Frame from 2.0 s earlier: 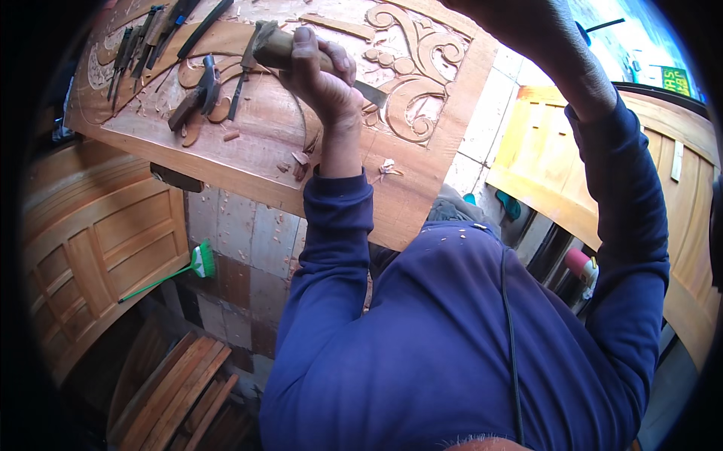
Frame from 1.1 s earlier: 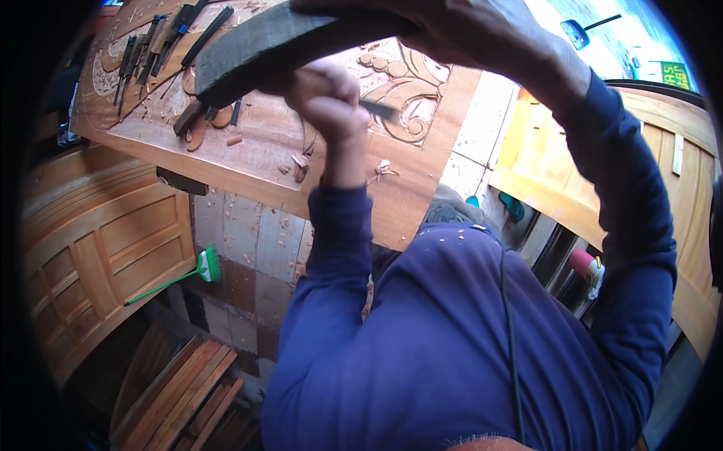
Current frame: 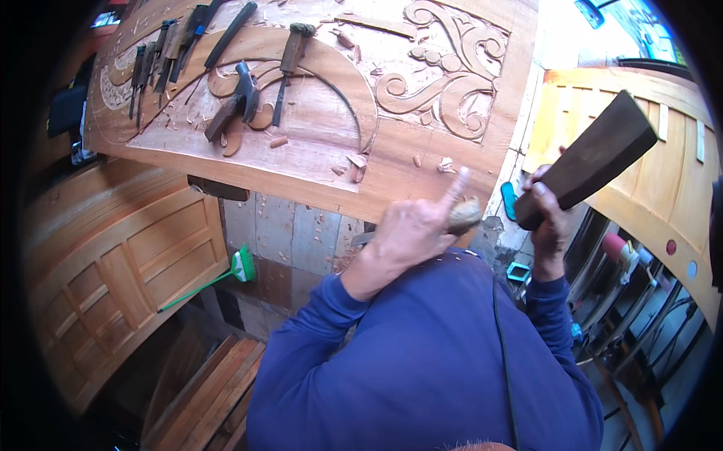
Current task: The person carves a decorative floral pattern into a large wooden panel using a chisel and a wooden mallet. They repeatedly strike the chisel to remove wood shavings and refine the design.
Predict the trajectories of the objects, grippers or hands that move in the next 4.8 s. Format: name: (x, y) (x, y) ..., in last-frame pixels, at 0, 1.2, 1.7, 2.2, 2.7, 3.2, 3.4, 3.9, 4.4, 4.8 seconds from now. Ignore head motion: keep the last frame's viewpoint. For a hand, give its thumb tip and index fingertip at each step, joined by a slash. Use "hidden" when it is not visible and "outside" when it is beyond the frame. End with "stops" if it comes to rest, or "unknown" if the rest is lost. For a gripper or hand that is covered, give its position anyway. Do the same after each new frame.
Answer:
dark wooden block mallet: (590, 160) (501, 143) (521, 161) (528, 202) (511, 266) (562, 320) (562, 285) (540, 158) (491, 119) (565, 209)
wide chisel with thick wooden handle: (435, 222) (388, 196) (354, 184) (396, 77) (407, 86) (398, 78) (394, 71) (422, 59) (410, 58) (408, 48)
left hand: (452, 233)/(462, 171) (402, 208)/(379, 147) (370, 207)/(369, 151) (483, 39)/(467, 57) (499, 53)/(488, 65) (483, 47)/(462, 54) (471, 38)/(446, 43) (456, 72)/(442, 69) (437, 42)/(433, 43) (450, 40)/(439, 41)
right hand: (541, 187)/(560, 152) (467, 176)/(480, 154) (485, 177)/(492, 171) (480, 201)/(491, 200) (457, 263)/(476, 256) (533, 294)/(558, 291) unknown

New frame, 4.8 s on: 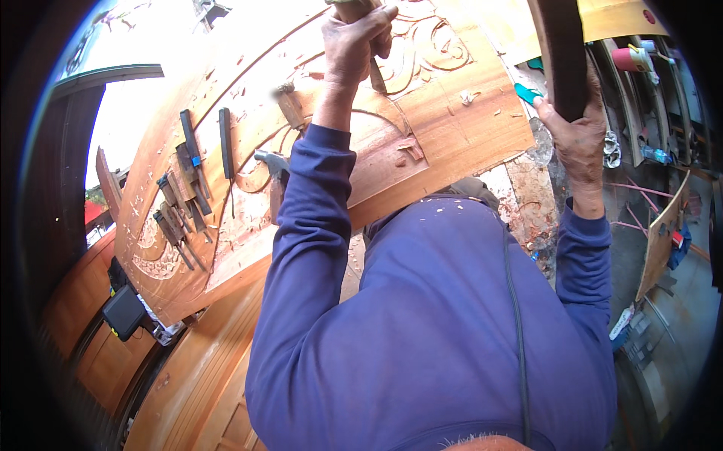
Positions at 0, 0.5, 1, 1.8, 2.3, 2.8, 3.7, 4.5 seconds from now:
dark wooden block mallet: (561, 47) (640, 53) (592, 15) (559, 54) (653, 44) (430, 27) (583, 6) (582, 30)
wide chisel with thick wooden handle: (365, 39) (373, 42) (375, 38) (358, 44) (375, 45) (383, 51) (378, 41) (364, 52)
left hand: (383, 11)/(377, 18) (398, 13)/(393, 18) (412, 27)/(404, 29) (374, 14)/(363, 19) (403, 28)/(391, 50) (421, 44)/(410, 46) (404, 21)/(396, 27) (379, 18)/(368, 25)
right hand: (543, 99)/(566, 56) (599, 80)/(613, 61) (509, 19)/outside (536, 110)/(567, 57) unknown

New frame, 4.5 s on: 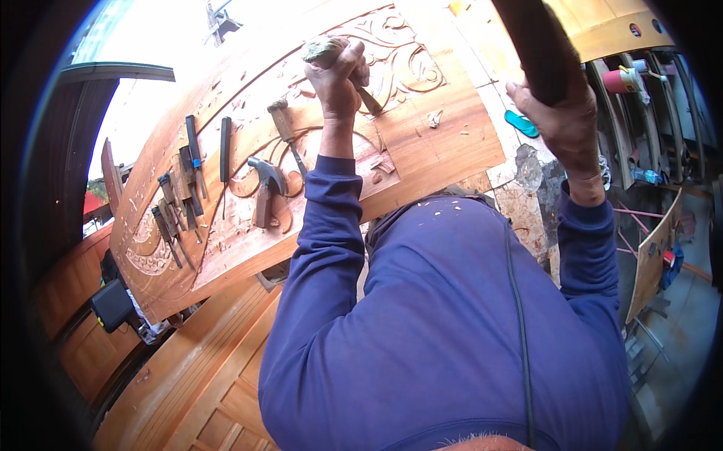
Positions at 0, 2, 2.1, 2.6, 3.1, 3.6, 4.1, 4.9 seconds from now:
dark wooden block mallet: (533, 39) (374, 15) (411, 10) (581, 8) (382, 28) (487, 68) (496, 66) (548, 98)
wide chisel with thick wooden handle: (345, 73) (352, 65) (347, 79) (345, 77) (360, 68) (349, 217) (361, 201) (412, 79)
left hand: (358, 44)/(349, 50) (373, 45)/(367, 62) (362, 54)/(355, 67) (353, 50)/(353, 67) (370, 41)/(370, 54) (365, 214)/(331, 199) (389, 198)/(350, 178) (470, 80)/(445, 58)
right hand: (518, 83)/(536, 27) (465, 28)/outside (473, 48)/outside (541, 26)/outside (452, 50)/(418, 5) (472, 121)/(477, 95) (478, 108)/(482, 90) (521, 144)/(532, 124)

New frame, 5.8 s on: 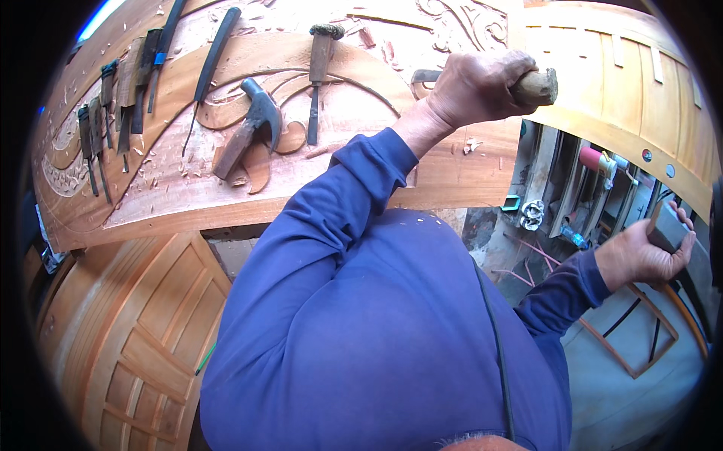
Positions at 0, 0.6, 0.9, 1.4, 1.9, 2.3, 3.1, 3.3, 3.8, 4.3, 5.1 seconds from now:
dark wooden block mallet: (669, 228) (608, 130) (657, 187) (603, 110) (616, 134) (562, 84) (684, 186) (575, 95) (493, 135) (457, 188) (456, 176)
wide chisel with thick wooden handle: (491, 83) (491, 56) (485, 77) (487, 76) (488, 83) (483, 73) (485, 81) (487, 86) (399, 204) (317, 191) (214, 177)
left hand: (536, 101)/(529, 71) (540, 64)/(524, 40) (532, 88)/(523, 60) (530, 88)/(517, 57) (533, 95)/(526, 69) (523, 91)/(510, 59) (528, 80)/(507, 61) (524, 88)/(500, 68) (435, 213)/(432, 189) (368, 188)/(327, 162) (237, 161)/(215, 159)
right hand: (667, 216)/(669, 208) (556, 151)/(581, 138) (617, 170)/(627, 165) (544, 149)/(591, 122) (571, 155)/(601, 142) (547, 138)/(583, 110) (643, 143)/(657, 139) (559, 136)/(596, 116) (491, 182)/(520, 147) (489, 204)/(496, 170) (492, 192)/(504, 160)

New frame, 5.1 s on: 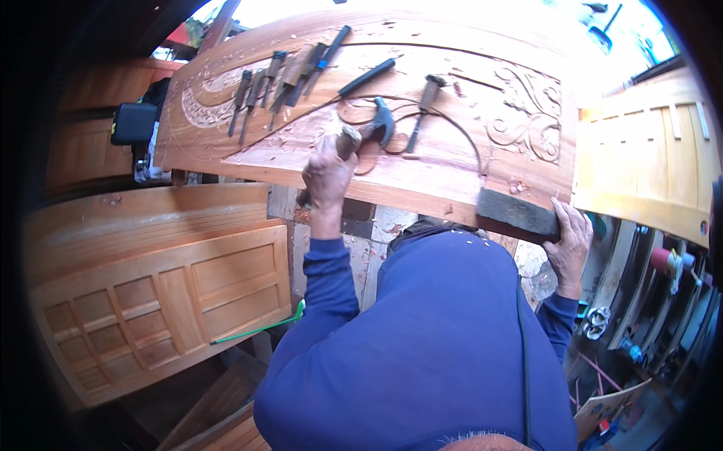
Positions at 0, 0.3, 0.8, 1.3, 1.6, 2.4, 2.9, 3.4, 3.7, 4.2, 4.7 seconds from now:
dark wooden block mallet: (517, 215) (523, 213) (529, 213) (534, 203) (535, 202) (519, 201) (517, 208) (560, 230) (557, 239) (556, 237) (616, 231)
wide chisel with thick wooden handle: (331, 161) (318, 133) (337, 86) (327, 83) stops
narrow chisel with mushroomed wooden handle: (425, 107) (425, 107) (425, 107) (425, 107) (425, 107) (425, 107) (370, 72) (481, 64) (512, 85) (511, 100) (508, 106)
claw hammer with short wooden handle: (375, 124) (375, 124) (375, 124) (375, 124) (368, 136) (343, 120) stops
left hand: (354, 149)/(340, 140) (348, 118)/(325, 101) (361, 73)/(345, 61) (377, 75)/(358, 63) (432, 126)/(420, 97) (410, 141)/(399, 118) (379, 81)/(360, 67) (503, 72)/(503, 52) (545, 90)/(537, 85) (553, 92)/(545, 95) (549, 97)/(538, 99)
right hand: (549, 239)/(557, 200) (554, 235)/(560, 199) (560, 238)/(565, 200) (561, 234)/(567, 196) (558, 232)/(569, 195) (553, 232)/(560, 191) (550, 234)/(556, 201) (532, 252)/(551, 247) (527, 260)/(546, 256) (528, 258)/(549, 255) (580, 251)/(599, 239)

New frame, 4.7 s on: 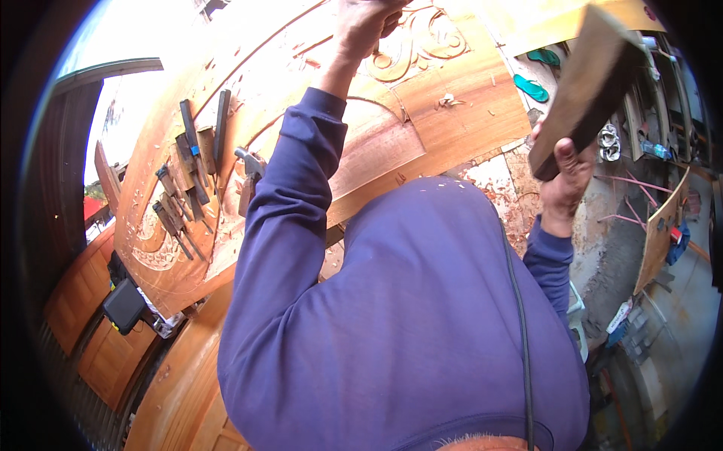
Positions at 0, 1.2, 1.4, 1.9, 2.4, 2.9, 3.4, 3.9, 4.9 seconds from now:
dark wooden block mallet: (587, 92) (589, 31) (628, 34) (504, 14) outside (538, 9) (391, 12) (515, 64) (517, 61)
narrow chisel with mushroomed wooden handle: (376, 34) (373, 36) (374, 30) (370, 30) (355, 18) (348, 18) (349, 18) (349, 19) (371, 6)
left hand: outside/(398, 4) (390, 4)/(402, 3) (383, 1)/outside outside (389, 4)/(383, 16) (380, 6)/(373, 10) (380, 17)/(376, 27) (370, 16)/(355, 12) (385, 0)/outside
right hand: (561, 143)/(572, 107) (537, 42)/(562, 16) outside (490, 33)/outside (478, 22)/outside (511, 21)/outside (472, 45)/outside (489, 111)/(515, 76) (493, 109)/(512, 76)

